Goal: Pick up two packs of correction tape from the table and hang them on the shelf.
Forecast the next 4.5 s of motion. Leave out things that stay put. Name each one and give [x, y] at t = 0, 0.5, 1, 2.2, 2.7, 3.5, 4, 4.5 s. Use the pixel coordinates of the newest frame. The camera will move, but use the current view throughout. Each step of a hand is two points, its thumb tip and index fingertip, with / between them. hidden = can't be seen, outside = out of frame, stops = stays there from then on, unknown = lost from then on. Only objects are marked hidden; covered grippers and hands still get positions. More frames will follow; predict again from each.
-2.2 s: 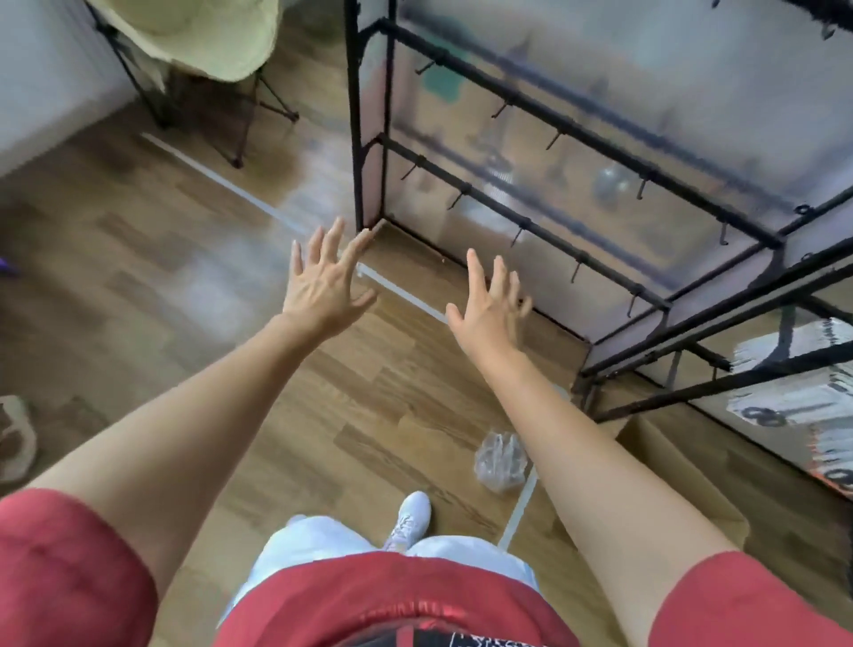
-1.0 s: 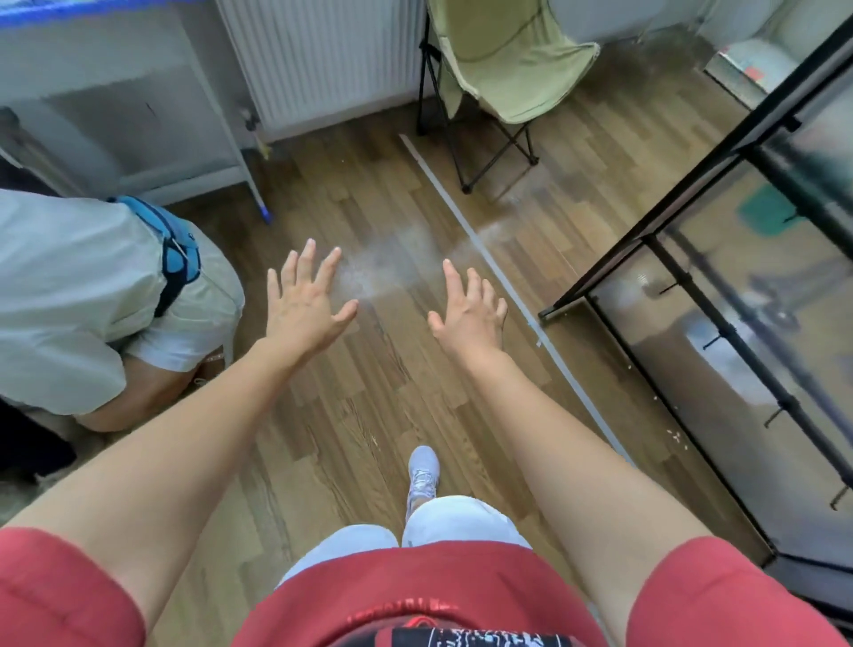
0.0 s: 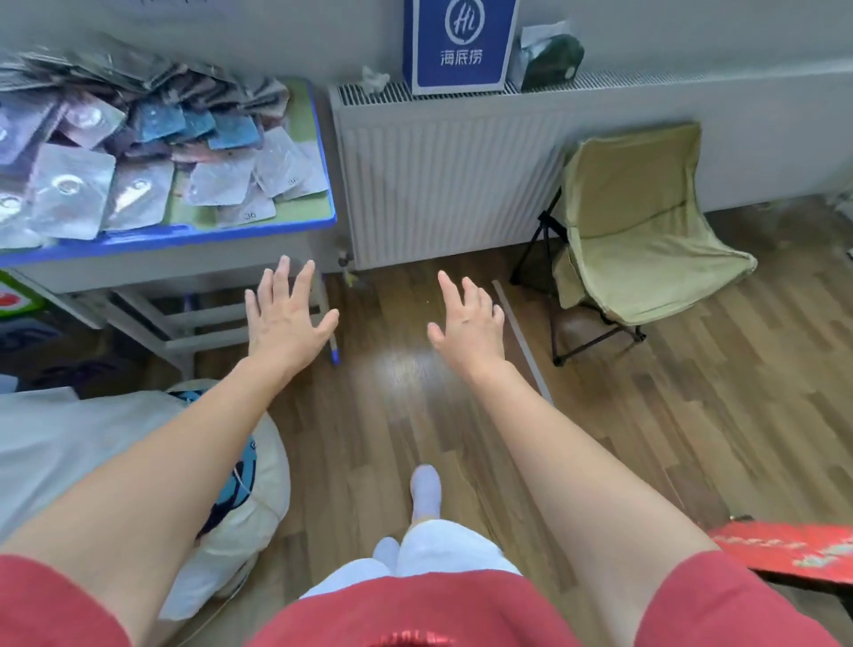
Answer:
white correction tape pack: [220, 180] [220, 180] [226, 177] [240, 211] [326, 302] [568, 597] outside hidden
white correction tape pack: [280, 163] [280, 163] [275, 156] [310, 187] [415, 293] outside outside hidden
left hand: [329, 305]/[305, 257] [262, 177]/[229, 142] [244, 180]/[216, 149] [271, 224]/[236, 189] [357, 319]/[328, 277] outside/[597, 584] outside unknown
right hand: [434, 318]/[448, 268] [351, 177]/[353, 136] [261, 180]/[270, 144] [305, 230]/[314, 173] [399, 330]/[421, 275] outside outside unknown

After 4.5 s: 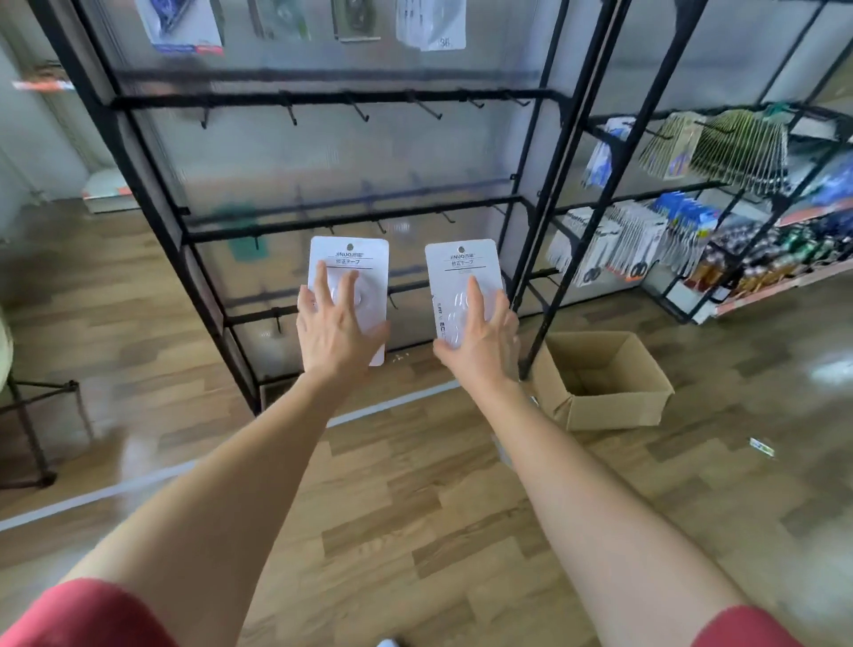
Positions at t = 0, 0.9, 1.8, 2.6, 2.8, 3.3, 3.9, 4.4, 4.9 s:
white correction tape pack: [348, 297] [425, 114] [444, 53] [430, 50] [429, 47] [428, 50] [473, 46] [526, 29] [507, 37]
white correction tape pack: [467, 296] [535, 90] outside outside outside outside outside stops
left hand: [383, 320]/[352, 271] [468, 117]/[441, 71] [486, 54]/[466, 7] [474, 51]/[458, 4] [472, 53]/[458, 5] [471, 55]/[463, 1] [513, 53]/[494, 1] [487, 38]/outside [479, 33]/outside
right hand: [441, 338]/[476, 276] [501, 144]/[533, 92] [517, 35]/outside [491, 27]/outside [484, 25]/outside [486, 30]/outside [495, 42]/[505, 20] [549, 12]/outside [543, 8]/outside

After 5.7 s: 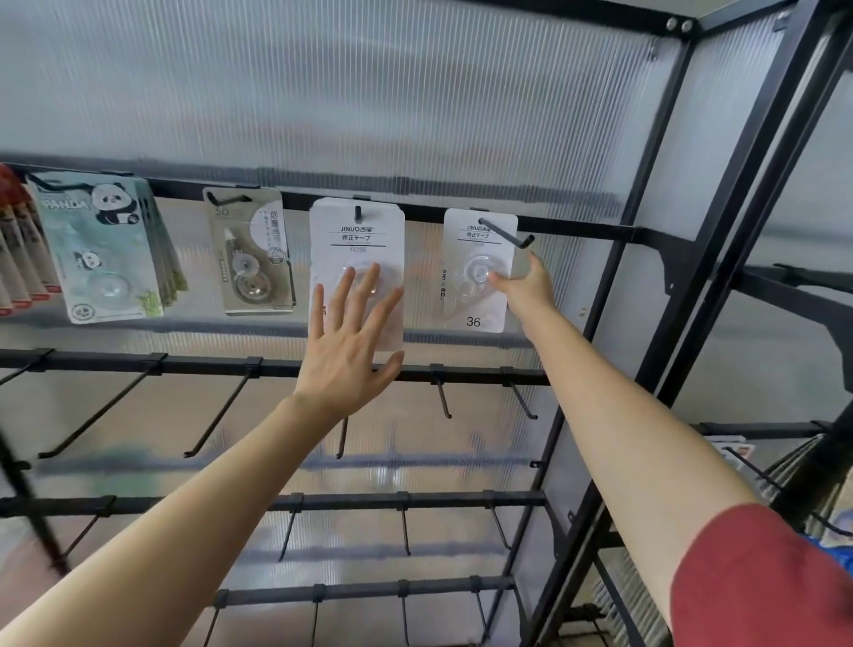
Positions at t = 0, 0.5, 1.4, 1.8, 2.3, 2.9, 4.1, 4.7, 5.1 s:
left hand: [404, 348]/[393, 285] [392, 367]/[389, 303] outside/[247, 613] outside outside unknown
right hand: [487, 274]/[526, 250] [495, 302]/[531, 276] outside/[393, 592] outside outside outside unknown

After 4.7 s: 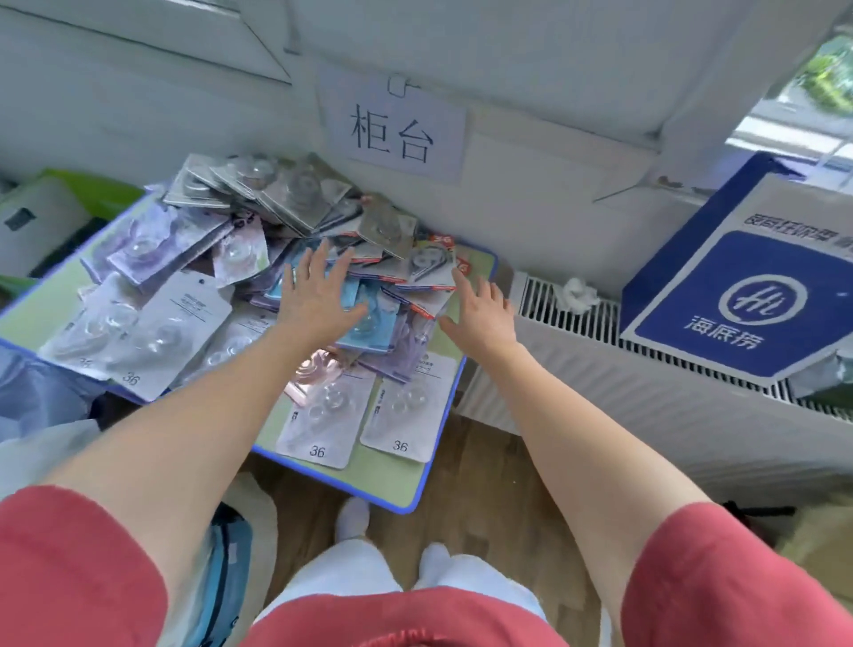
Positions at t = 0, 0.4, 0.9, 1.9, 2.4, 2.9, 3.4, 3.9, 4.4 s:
olive-beige correction tape pack: [386, 225] [385, 225] [392, 232] [398, 233] [405, 231] [428, 314] [467, 476] outside outside
blue and red correction tape pack: [431, 263] [429, 257] [445, 271] [459, 280] [465, 280] [513, 365] [553, 566] outside hidden
left hand: [362, 298]/[344, 242] [383, 242]/[378, 195] [402, 238]/[402, 219] [415, 261]/[396, 213] [414, 261]/[407, 207] [442, 355]/[436, 299] [476, 532]/[482, 457] outside unknown
right hand: [440, 312]/[459, 266] [416, 264]/[440, 237] [433, 276]/[450, 248] [434, 292]/[467, 263] [441, 290]/[476, 260] [480, 378]/[520, 344] [507, 575]/[570, 547] outside unknown

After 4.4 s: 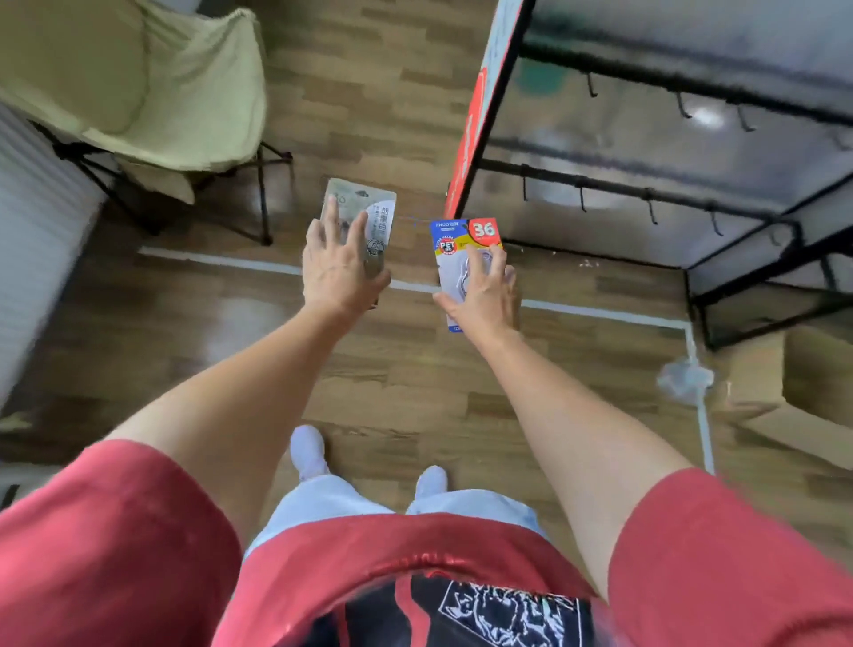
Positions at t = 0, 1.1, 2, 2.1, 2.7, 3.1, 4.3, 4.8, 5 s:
olive-beige correction tape pack: [356, 233] [838, 13] outside outside outside outside outside outside outside
blue and red correction tape pack: [468, 271] outside outside outside outside outside outside outside outside
left hand: [389, 268]/[361, 209] [830, 71]/outside outside outside outside outside outside outside outside
right hand: [436, 294]/[472, 245] outside outside outside outside outside outside outside outside

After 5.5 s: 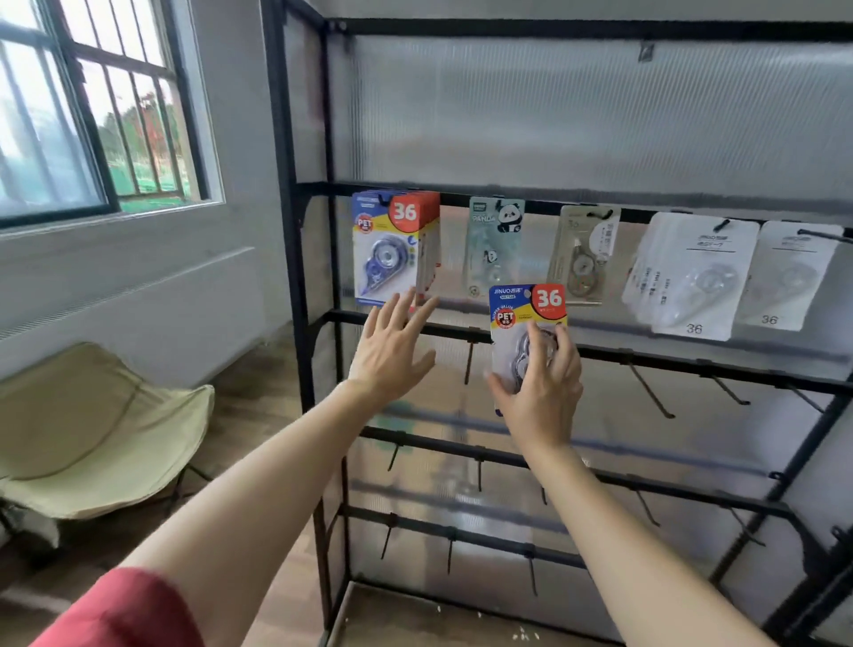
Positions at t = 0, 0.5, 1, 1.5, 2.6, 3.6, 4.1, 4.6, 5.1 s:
blue and red correction tape pack: [529, 344] [407, 293] [379, 243] [379, 246] [380, 253] hidden hidden hidden hidden
left hand: [434, 346]/[432, 289] [327, 339]/[314, 286] [324, 306]/[309, 256] [316, 314]/[301, 266] [365, 438]/[362, 380] outside outside outside outside
right hand: [485, 378]/[530, 327] [369, 325]/[412, 278] [350, 269]/[381, 222] [351, 285]/[380, 235] [415, 459]/[438, 404] outside outside outside outside

